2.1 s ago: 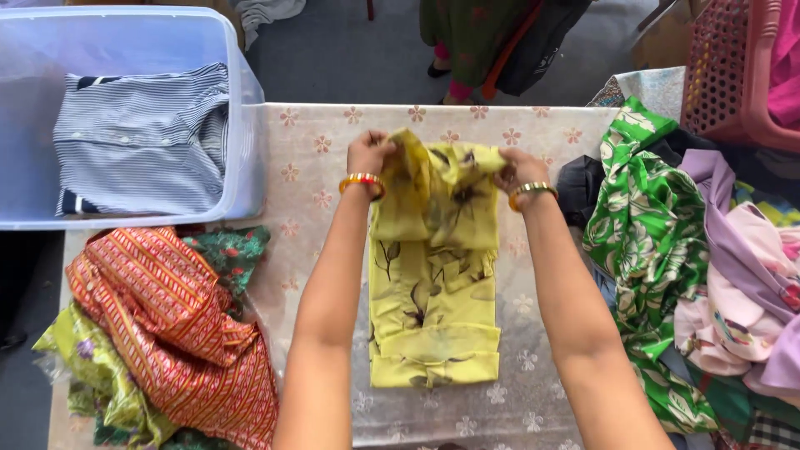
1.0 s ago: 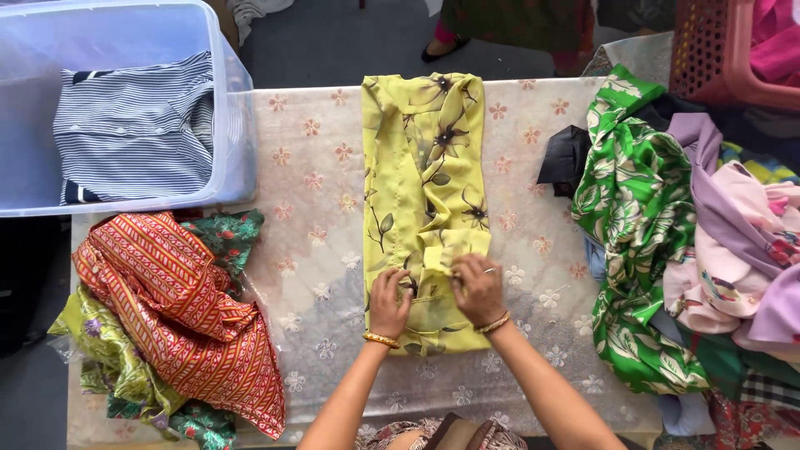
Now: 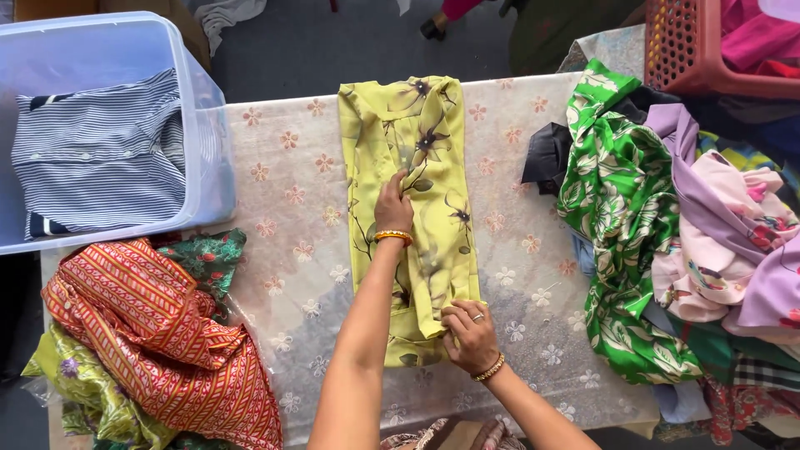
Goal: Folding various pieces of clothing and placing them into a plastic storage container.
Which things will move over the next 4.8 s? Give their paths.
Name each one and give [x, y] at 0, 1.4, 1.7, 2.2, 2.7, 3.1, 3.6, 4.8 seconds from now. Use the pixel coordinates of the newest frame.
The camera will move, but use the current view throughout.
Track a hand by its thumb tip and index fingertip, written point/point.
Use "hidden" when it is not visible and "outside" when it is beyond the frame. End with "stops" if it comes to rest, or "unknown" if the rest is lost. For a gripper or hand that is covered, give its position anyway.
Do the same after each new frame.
yellow floral shirt: [410, 222] [409, 221] [409, 221] [411, 222] [413, 212] [413, 212] [415, 216] [421, 269]
left hand: [407, 198]/[404, 175] [385, 362]/[371, 323] [384, 368]/[368, 335] [406, 362]/[409, 332] [379, 324]/[376, 305] [351, 176]/[338, 158] [354, 88]/[335, 80] [361, 205]/[363, 195]
right hand: [447, 330]/[445, 322] [467, 346]/[472, 315] [468, 354]/[469, 324] [450, 350]/[440, 325] [471, 312]/[468, 300] [457, 164]/[466, 148] [435, 81]/[456, 58] [482, 196]/[484, 185]

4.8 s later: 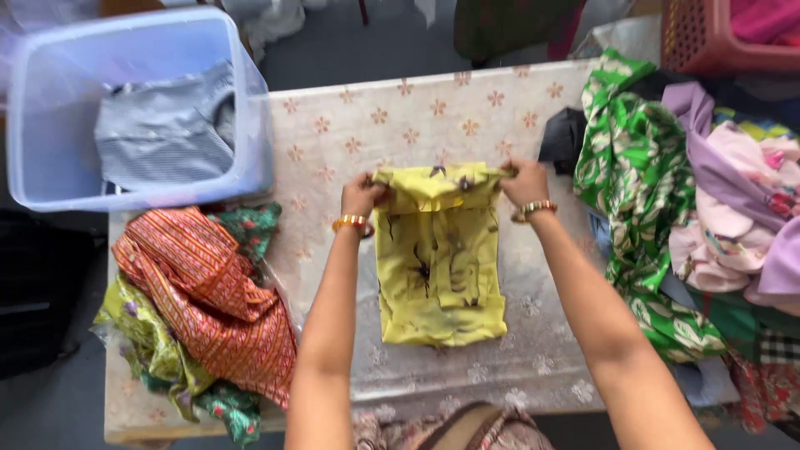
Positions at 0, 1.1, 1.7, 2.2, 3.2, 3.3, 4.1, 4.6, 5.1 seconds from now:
yellow floral shirt: [439, 250] [432, 188] [435, 181] [439, 180] [422, 176] [422, 176] [432, 178] [433, 194] [442, 221]
left hand: [382, 185]/[384, 175] [429, 162]/[435, 160] [426, 158]/[433, 155] [425, 161]/[433, 159] [382, 231]/[385, 225] [372, 199]/[374, 194] [381, 62]/[372, 58] [375, 167]/[380, 152] [390, 232]/[396, 236]
right hand: [501, 176]/[503, 165] [448, 258]/[446, 245] [430, 237]/[447, 221] [437, 230]/[436, 220] [467, 212]/[470, 206] [470, 181]/[474, 173] [461, 50]/[470, 48] [492, 161]/[493, 148] [501, 226]/[496, 233]

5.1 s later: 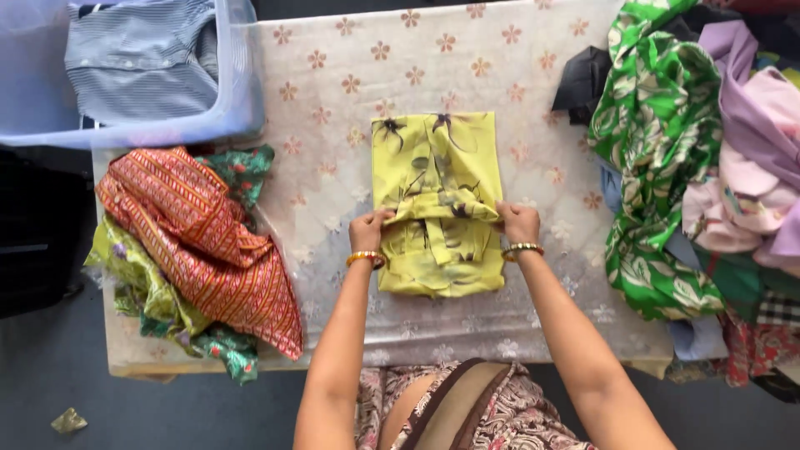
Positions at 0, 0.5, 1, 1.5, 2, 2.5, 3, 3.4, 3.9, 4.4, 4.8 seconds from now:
yellow floral shirt: [438, 200] [437, 216] [435, 221] [436, 222] [433, 222] [411, 223] [72, 128] outside [46, 67] [55, 84] [92, 76]
left hand: [384, 211]/[390, 215] [389, 246]/[389, 241] [388, 282]/[376, 271] [389, 286]/[372, 278] [391, 287]/[373, 266] [361, 276]/[362, 247] [12, 181]/outside outside [104, 122]/[113, 105] [80, 113]/[92, 88] [72, 119]/[61, 114]
right hand: [499, 206]/[494, 213] [488, 241]/[490, 236] [489, 271]/[492, 265] [481, 280]/[499, 268] [481, 277]/[490, 268] [479, 233]/[469, 219] [151, 10]/outside outside outside [117, 5]/outside [169, 161]/[129, 138]

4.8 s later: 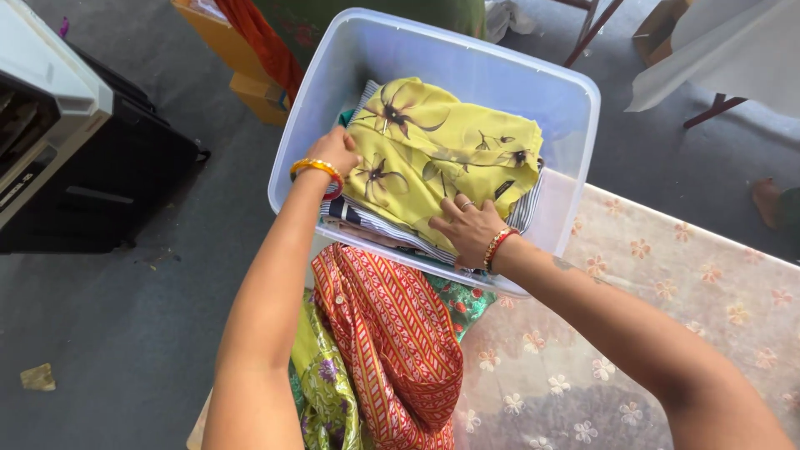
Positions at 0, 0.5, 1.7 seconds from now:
yellow floral shirt: [440, 156] [443, 163] [443, 174]
left hand: [358, 158]/[346, 145] [348, 164]/[352, 135] [351, 177]/[358, 176]
right hand: [458, 270]/[430, 225] [460, 224]/[450, 214] [496, 255]/[479, 243]

